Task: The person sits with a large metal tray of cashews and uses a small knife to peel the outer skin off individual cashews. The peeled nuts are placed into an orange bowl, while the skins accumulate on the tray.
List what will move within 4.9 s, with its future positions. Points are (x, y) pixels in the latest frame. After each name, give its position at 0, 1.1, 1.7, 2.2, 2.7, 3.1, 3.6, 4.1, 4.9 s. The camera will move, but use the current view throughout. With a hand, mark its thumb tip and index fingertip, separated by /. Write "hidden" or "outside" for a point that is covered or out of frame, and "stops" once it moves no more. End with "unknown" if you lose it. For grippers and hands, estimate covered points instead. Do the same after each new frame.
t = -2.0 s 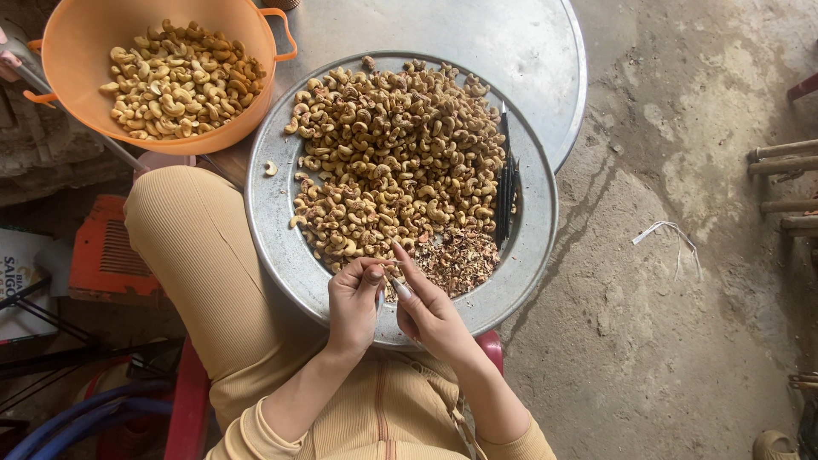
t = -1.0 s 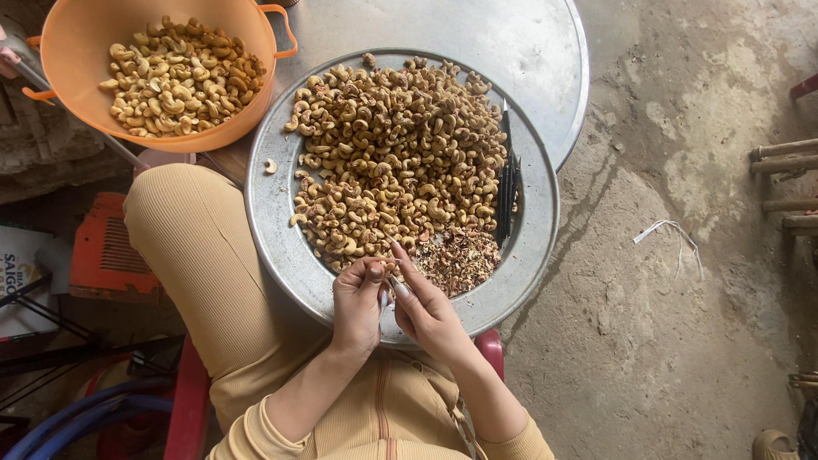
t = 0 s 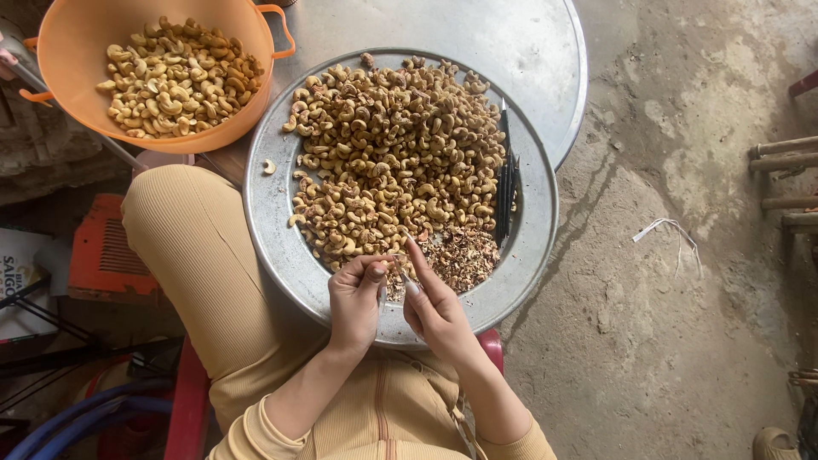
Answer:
small black peeling knife: (404, 276) (405, 277) (424, 275) (472, 265) (473, 264) (480, 262) (432, 280) (418, 282) (420, 282)
left hand: (384, 260)/(394, 259) (378, 254)/(394, 261) (368, 247)/(386, 266) (152, 17)/(193, 35) (404, 248)/(410, 231) (399, 237)/(402, 233) (397, 254)/(406, 246) (405, 276)/(410, 260) (416, 279)/(414, 263)
right hand: (411, 287)/(409, 241) (412, 286)/(409, 240) (426, 281)/(428, 235) (470, 276)/(483, 233) (477, 273)/(485, 233) (483, 272)/(489, 232) (436, 295)/(427, 259) (426, 299)/(415, 262) (428, 297)/(415, 261)

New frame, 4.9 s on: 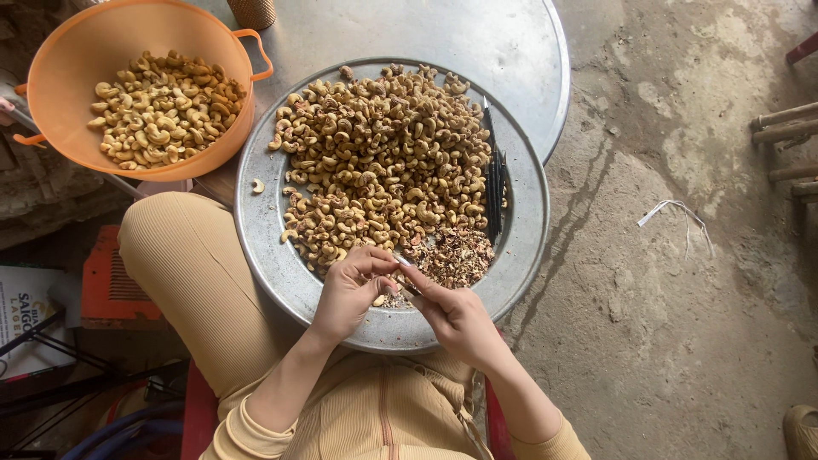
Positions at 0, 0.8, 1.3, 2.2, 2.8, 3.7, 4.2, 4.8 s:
left hand: (405, 285)/(402, 269) (402, 282)/(401, 268) (404, 282)/(397, 263) (404, 285)/(397, 266) (402, 285)/(393, 269) (387, 275)/(399, 266) (386, 276)/(398, 276) (386, 268)/(398, 287)

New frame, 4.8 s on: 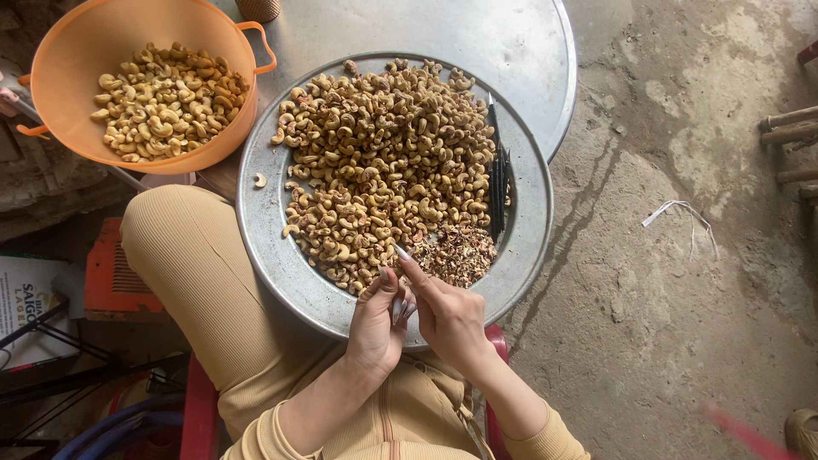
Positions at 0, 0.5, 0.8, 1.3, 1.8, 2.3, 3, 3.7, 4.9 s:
small black peeling knife: (408, 282) (406, 284) (438, 271) (457, 265) (426, 274) (397, 288) (382, 281) (386, 287) (388, 295)
cashew nut: hidden hidden hidden hidden (380, 249) (379, 267) (374, 270) (375, 272) (376, 278)
left hand: (390, 266)/(402, 285) (392, 270)/(399, 282) (379, 256)/(392, 258) (414, 278)/(412, 259) (373, 241)/(389, 241) (369, 262)/(383, 261) (371, 273)/(381, 260) (379, 273)/(384, 262) (380, 281)/(382, 274)
right hand: (423, 287)/(401, 256) (425, 294)/(403, 263) (442, 285)/(433, 250) (453, 281)/(452, 244) (422, 289)/(414, 253) (402, 303)/(391, 268) (395, 294)/(378, 262) (400, 298)/(378, 266) (394, 306)/(382, 261)

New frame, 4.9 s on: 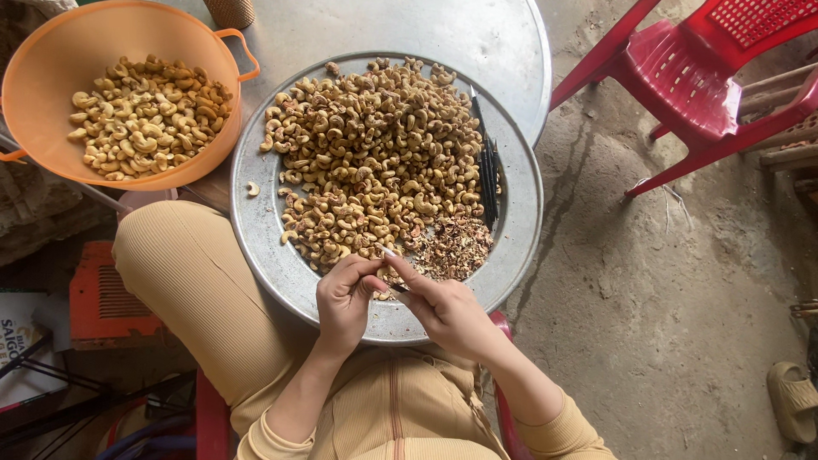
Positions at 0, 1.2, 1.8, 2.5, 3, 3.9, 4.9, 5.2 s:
small black peeling knife: (397, 287) (458, 259) (415, 284) (401, 284) (401, 278) (403, 278) (404, 279) (395, 288)
cashew nut: hidden (410, 239) (394, 267) (387, 270) (386, 271) (384, 269) (378, 263) (378, 270)
left hand: (387, 275)/(388, 268) (404, 232)/(410, 230) (393, 267)/(403, 256) (387, 272)/(393, 259) (391, 279)/(388, 263) (389, 276)/(388, 261) (376, 267)/(385, 252) (384, 273)/(385, 259)
right hand: (405, 297)/(389, 255) (458, 272)/(451, 236) (420, 292)/(413, 246) (408, 292)/(398, 248) (410, 289)/(410, 244) (408, 286)/(417, 236) (414, 286)/(419, 230) (404, 296)/(400, 242)

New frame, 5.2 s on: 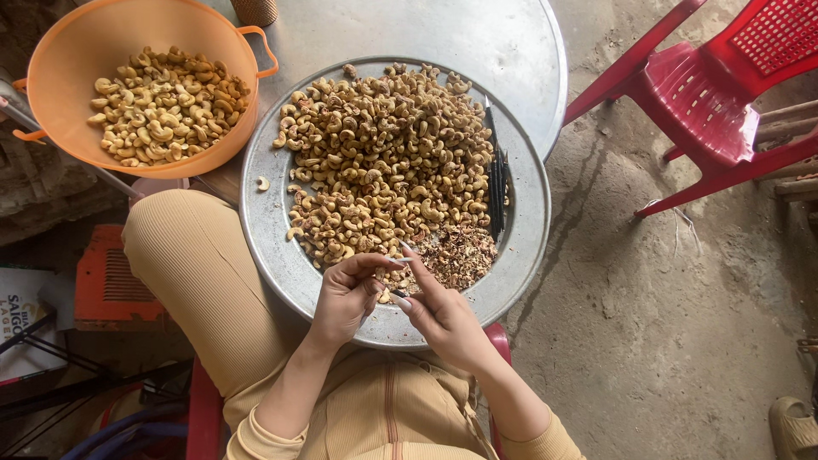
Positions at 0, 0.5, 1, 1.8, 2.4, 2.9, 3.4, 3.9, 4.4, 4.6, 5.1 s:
small black peeling knife: (397, 293) (400, 290) (411, 282) (401, 285) (402, 280) (401, 283) stops
right hand: (405, 301)/(405, 247) (407, 299)/(411, 242) (415, 289)/(439, 240) (405, 299)/(399, 257) (406, 294)/(395, 260) (409, 296)/(397, 259) (410, 297)/(397, 260) (405, 299)/(399, 253) stops

